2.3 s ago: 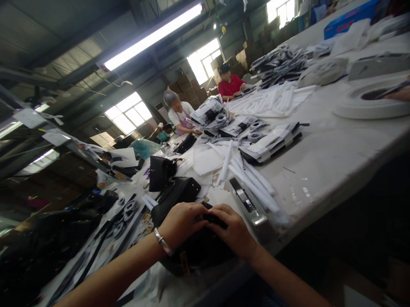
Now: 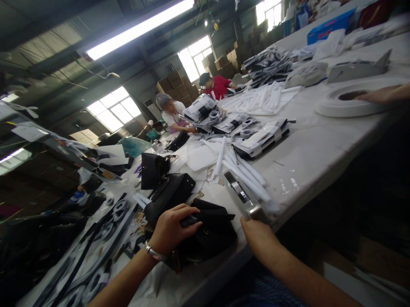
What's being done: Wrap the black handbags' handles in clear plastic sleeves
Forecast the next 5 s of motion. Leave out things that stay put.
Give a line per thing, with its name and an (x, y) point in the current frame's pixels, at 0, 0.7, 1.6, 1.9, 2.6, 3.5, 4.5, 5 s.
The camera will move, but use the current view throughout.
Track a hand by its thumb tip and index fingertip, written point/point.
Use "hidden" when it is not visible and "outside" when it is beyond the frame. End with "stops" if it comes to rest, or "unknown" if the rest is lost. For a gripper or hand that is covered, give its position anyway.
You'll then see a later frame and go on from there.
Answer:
black handbag with gold clasp: (200, 235) (199, 238) (201, 238) (201, 238) (203, 238) (205, 241) (204, 244) (204, 245)
left hand: (200, 223)/(201, 214) (200, 226)/(202, 215) (202, 216)/(198, 211) (207, 217)/(199, 214) (205, 219)/(202, 214) (204, 220)/(203, 214) (203, 223)/(205, 216) (203, 226)/(204, 217)
right hand: (253, 229)/(243, 230) (212, 219)/(207, 217) (216, 217)/(213, 217) (213, 216)/(214, 217) (213, 218)/(214, 219) (209, 220)/(212, 218) (209, 223)/(211, 219) (209, 223)/(214, 223)

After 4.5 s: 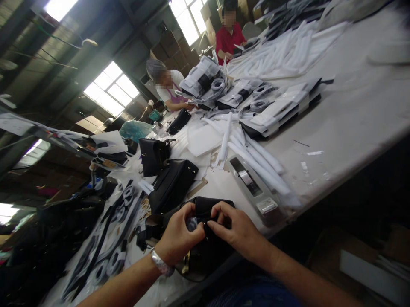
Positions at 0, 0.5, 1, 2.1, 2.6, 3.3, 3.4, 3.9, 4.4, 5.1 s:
black handbag with gold clasp: (205, 250) (205, 251) (204, 247) (184, 255) (169, 270) outside outside hidden (142, 300) (144, 295)
clear plastic sleeve: (192, 223) (192, 225) (192, 218) (172, 247) (143, 286) (151, 214) (131, 230) hidden hidden hidden
left hand: (203, 224)/(206, 214) (204, 228)/(204, 216) (206, 223)/(204, 209) (119, 306)/(131, 282) outside/(81, 287) outside outside outside (125, 251)/(123, 247) (82, 270)/(90, 244)
right hand: (210, 223)/(213, 218) (211, 224)/(217, 223) (213, 219)/(221, 220) (142, 279)/(118, 265) outside/(78, 302) (98, 270)/(127, 245) (47, 282)/(82, 233) unknown

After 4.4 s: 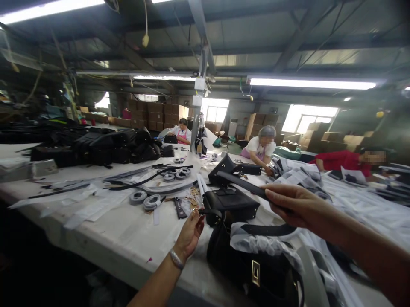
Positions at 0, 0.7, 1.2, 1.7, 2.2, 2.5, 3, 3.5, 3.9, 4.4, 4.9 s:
black handbag with gold clasp: (253, 264) (254, 263) (258, 271) (259, 271) (258, 273) (258, 273) (255, 270) (254, 268) (252, 267) (253, 260) (256, 263)
left hand: (200, 212)/(200, 208) (220, 203)/(220, 193) (245, 210)/(242, 209) (251, 212)/(251, 204) (251, 212)/(251, 203) (254, 215)/(254, 206) (254, 216)/(253, 208) (247, 214)/(242, 209) (247, 209)/(246, 209) (246, 209)/(242, 210) (247, 211)/(242, 213)
right hand: (266, 193)/(261, 200) (247, 212)/(247, 222) (232, 198)/(230, 190) (262, 197)/(249, 183) (252, 205)/(243, 199) (288, 166)/(278, 174) (251, 200)/(246, 203) (271, 183)/(265, 185) (264, 194)/(258, 199) (263, 198)/(252, 199) (271, 196)/(258, 199)

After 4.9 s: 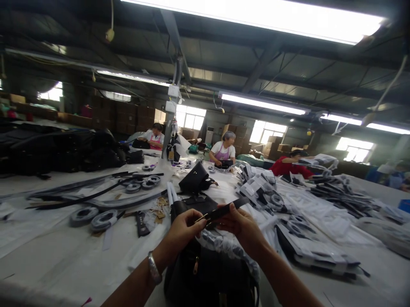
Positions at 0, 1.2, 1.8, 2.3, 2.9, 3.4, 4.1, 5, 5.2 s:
black handbag with gold clasp: (212, 276) (203, 273) (199, 262) (200, 275) (206, 284) (201, 284) (202, 281) (206, 286) (207, 287)
left hand: (208, 221)/(204, 222) (200, 222)/(199, 223) (202, 228)/(200, 229) (207, 227)/(201, 231) (204, 219)/(203, 220) (201, 230)/(200, 209) (193, 228)/(191, 215) (183, 225)/(182, 211) (153, 230)/(152, 221)
right hand: (230, 203)/(219, 207) (221, 207)/(219, 205) (226, 210)/(223, 209) (211, 229)/(208, 225) (215, 189)/(209, 180) (215, 163)/(206, 152) (206, 216)/(217, 230) (195, 235)/(191, 217) (199, 234)/(198, 223)

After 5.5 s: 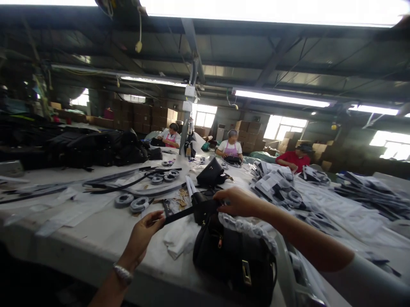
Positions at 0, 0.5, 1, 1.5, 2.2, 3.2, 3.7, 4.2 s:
black handbag with gold clasp: (235, 258) (220, 250) (225, 250) (229, 255) stops
left hand: (166, 217)/(163, 212) (189, 187)/(190, 180) (227, 211)/(227, 202) (212, 218)/(211, 211) (216, 221)/(214, 212) (214, 222)/(212, 213) (216, 222)/(217, 214) (216, 222)/(212, 213)
right hand: (219, 212)/(213, 203) (206, 183)/(215, 194) (225, 206)/(223, 184) (222, 209)/(221, 206) (199, 209)/(194, 203) (228, 205)/(231, 208) (221, 215)/(219, 210) (225, 206)/(223, 208)

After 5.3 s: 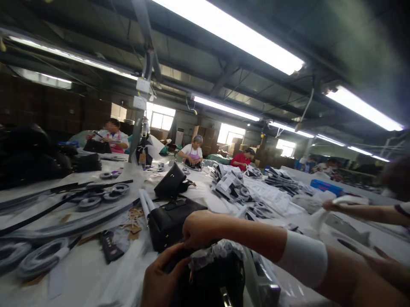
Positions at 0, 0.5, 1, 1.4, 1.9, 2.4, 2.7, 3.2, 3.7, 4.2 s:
black handbag with gold clasp: (215, 280) (216, 276) (215, 285) (206, 291) (205, 292) (210, 296) (217, 296) (224, 299) (234, 302) (232, 281)
clear plastic sleeve: (216, 252) (216, 252) (216, 252) (216, 252) (216, 252) (211, 256) (198, 242) (210, 237) (222, 242) (233, 233)
right hand: (188, 246)/(191, 246) (179, 253)/(178, 236) (178, 263)/(180, 251) (184, 256)/(183, 244) (199, 256)/(175, 227) (192, 264)/(182, 228) (192, 254)/(190, 248) (211, 236)/(205, 228) (215, 245)/(207, 236) (226, 234)/(218, 228)

